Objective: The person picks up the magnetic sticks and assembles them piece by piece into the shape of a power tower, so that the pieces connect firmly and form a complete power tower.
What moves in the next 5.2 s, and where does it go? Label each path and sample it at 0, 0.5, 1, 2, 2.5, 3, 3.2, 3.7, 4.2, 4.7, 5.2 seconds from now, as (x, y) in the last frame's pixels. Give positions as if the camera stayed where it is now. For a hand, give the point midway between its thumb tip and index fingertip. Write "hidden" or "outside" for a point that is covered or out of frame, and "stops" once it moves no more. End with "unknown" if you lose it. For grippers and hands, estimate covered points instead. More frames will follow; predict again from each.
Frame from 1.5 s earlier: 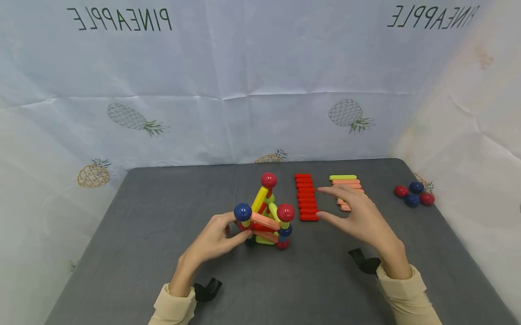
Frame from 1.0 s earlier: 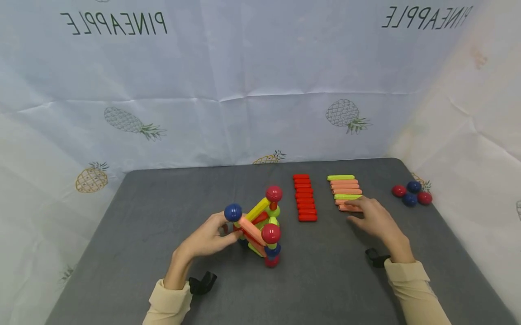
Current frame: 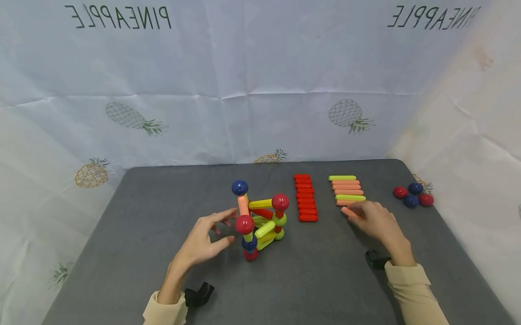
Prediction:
long pink magnetic stick: (353, 215) (327, 198) (302, 204) (260, 225) (262, 226) (262, 224) (263, 224) (263, 230) (263, 230) (265, 235) (265, 235)
left hand: (236, 224) (250, 238) (250, 238) (249, 242) (249, 242) (249, 239) (242, 228) (240, 229) (246, 239) (250, 242) (250, 243)
right hand: (346, 215) (324, 203) (300, 210) (253, 231) (256, 230) (254, 229) (254, 229) (255, 233) (254, 233) (281, 223) (311, 214)

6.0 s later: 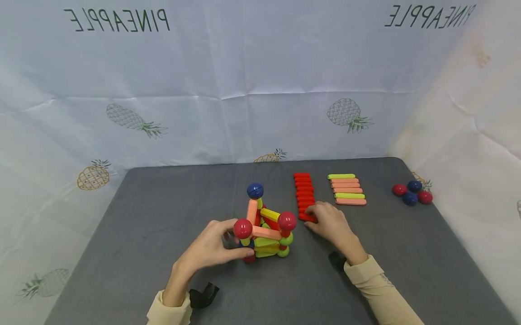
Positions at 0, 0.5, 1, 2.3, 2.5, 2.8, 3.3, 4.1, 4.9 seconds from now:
short red magnetic stick: (308, 218) (307, 220) (297, 187) (272, 203) stops
left hand: (250, 248) (250, 248) (234, 220) (255, 192) (256, 193) (256, 194) (242, 214) (247, 233) (247, 233)
right hand: (308, 223) (306, 223) (295, 195) (270, 203) (270, 204) (269, 205) (278, 204) (308, 212) (305, 219)

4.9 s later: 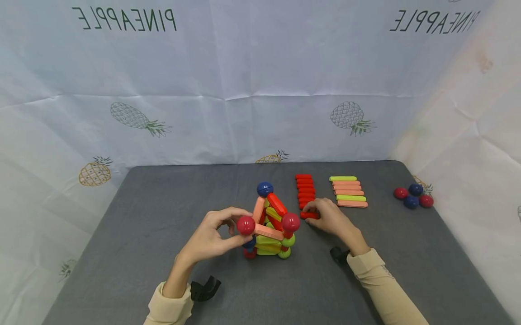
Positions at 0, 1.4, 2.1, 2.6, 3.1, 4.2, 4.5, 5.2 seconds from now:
short red magnetic stick: (310, 216) (265, 221) (269, 222) (272, 208) stops
short red magnetic stick: (305, 206) (305, 206) (305, 206) (305, 206) (305, 206) (308, 209) (307, 194) (262, 229)
left hand: (250, 231) (253, 241) (252, 242) (256, 262) (254, 222) (248, 250) stops
right hand: (307, 220) (258, 227) (269, 228) (290, 216) (296, 210) (307, 212) (304, 199) (258, 235)

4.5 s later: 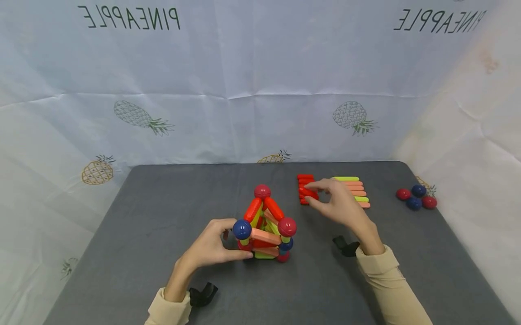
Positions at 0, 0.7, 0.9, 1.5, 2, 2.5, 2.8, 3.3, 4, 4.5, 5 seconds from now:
short red magnetic stick: (309, 193) (265, 227) (265, 227) (266, 226) (266, 226) stops
short red magnetic stick: (305, 202) (305, 202) (305, 202) (305, 202) (305, 202) (305, 202) (305, 202) (308, 201) (309, 212) (308, 183) (291, 214)
right hand: (306, 198) (261, 234) (261, 233) (262, 234) (269, 233) (304, 225) (310, 210) (309, 209) (305, 213) (309, 188) (292, 220)

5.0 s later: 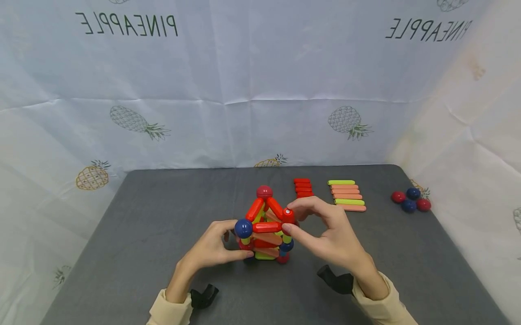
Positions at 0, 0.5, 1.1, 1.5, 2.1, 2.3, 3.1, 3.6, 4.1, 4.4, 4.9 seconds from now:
short red magnetic stick: (304, 199) (304, 199) (304, 199) (304, 199) (305, 202) (305, 204) (281, 163) (266, 180) stops
right hand: (289, 223) (289, 219) (304, 199) (304, 204) (305, 206) (303, 208) (279, 167) (266, 181) (278, 172) (291, 187) (302, 200)

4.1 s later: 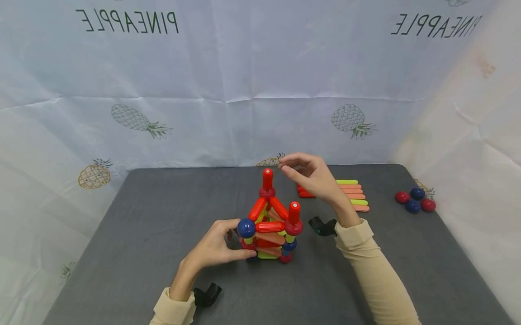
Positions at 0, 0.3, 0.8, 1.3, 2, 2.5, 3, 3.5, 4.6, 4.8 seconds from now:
short red magnetic stick: (306, 195) (307, 195) (307, 195) (308, 199) (340, 165) (249, 200) (242, 213) stops
right hand: (280, 172) (294, 187) (304, 200) (305, 202) (339, 165) (247, 206) (236, 218) (238, 219) (407, 188) (409, 199)

